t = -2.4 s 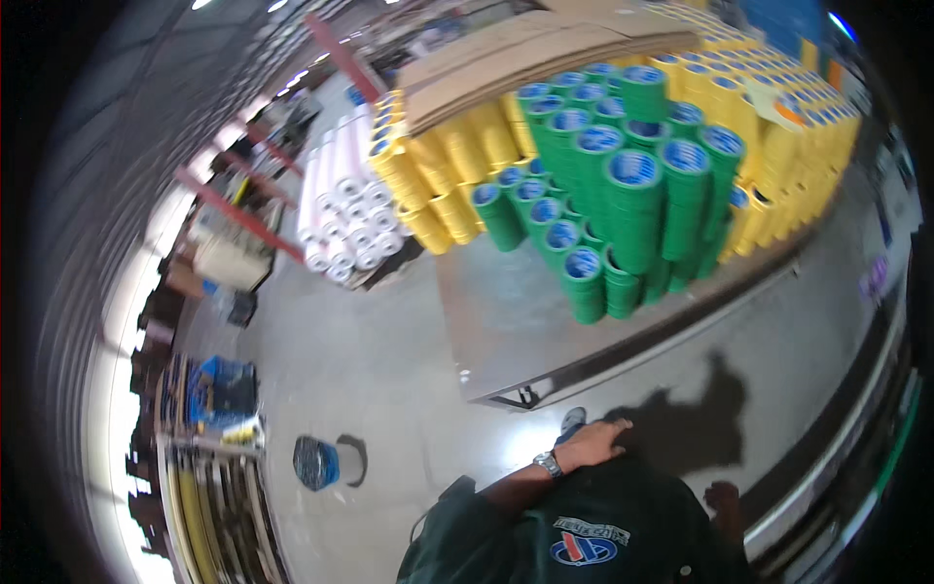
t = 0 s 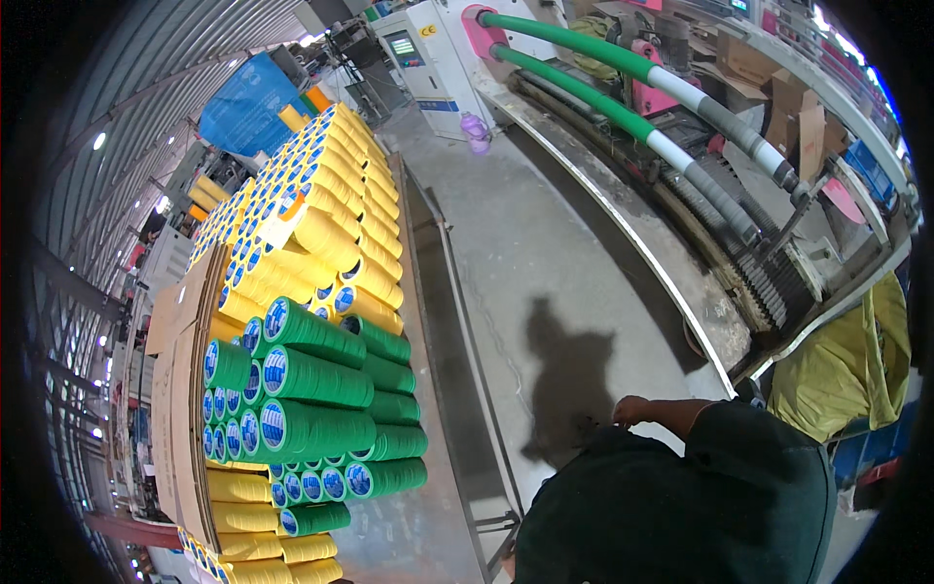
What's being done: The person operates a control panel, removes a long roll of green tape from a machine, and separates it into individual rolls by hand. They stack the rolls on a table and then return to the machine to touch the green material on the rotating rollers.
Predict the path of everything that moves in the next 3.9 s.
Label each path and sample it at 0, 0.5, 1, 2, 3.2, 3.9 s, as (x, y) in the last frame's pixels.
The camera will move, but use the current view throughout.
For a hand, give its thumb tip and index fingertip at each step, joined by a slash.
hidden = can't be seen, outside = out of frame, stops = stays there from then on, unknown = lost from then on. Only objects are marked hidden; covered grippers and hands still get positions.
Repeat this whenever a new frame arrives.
right hand: (611, 423)/(612, 426) (613, 425)/(617, 427) (628, 423)/(625, 421) (614, 408)/(618, 410) (625, 423)/(623, 420) (624, 396)/(623, 396)

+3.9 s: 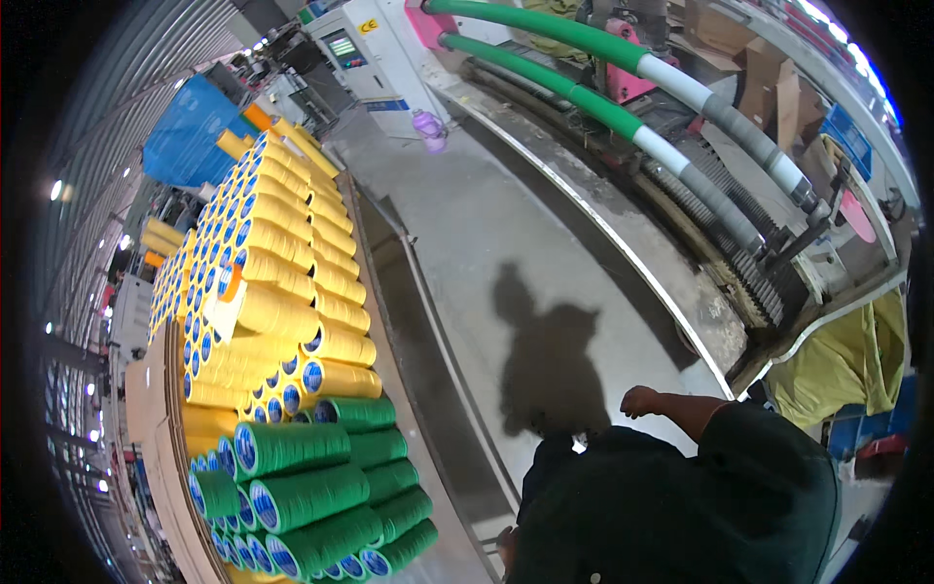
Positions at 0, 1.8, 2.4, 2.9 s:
left hand: (518, 529)/(515, 528) (429, 258)/(431, 260) (450, 206)/(451, 207) (470, 178)/(476, 179)
right hand: (623, 416)/(622, 414) (633, 86)/(643, 51) (623, 83)/(632, 48) (624, 82)/(633, 50)

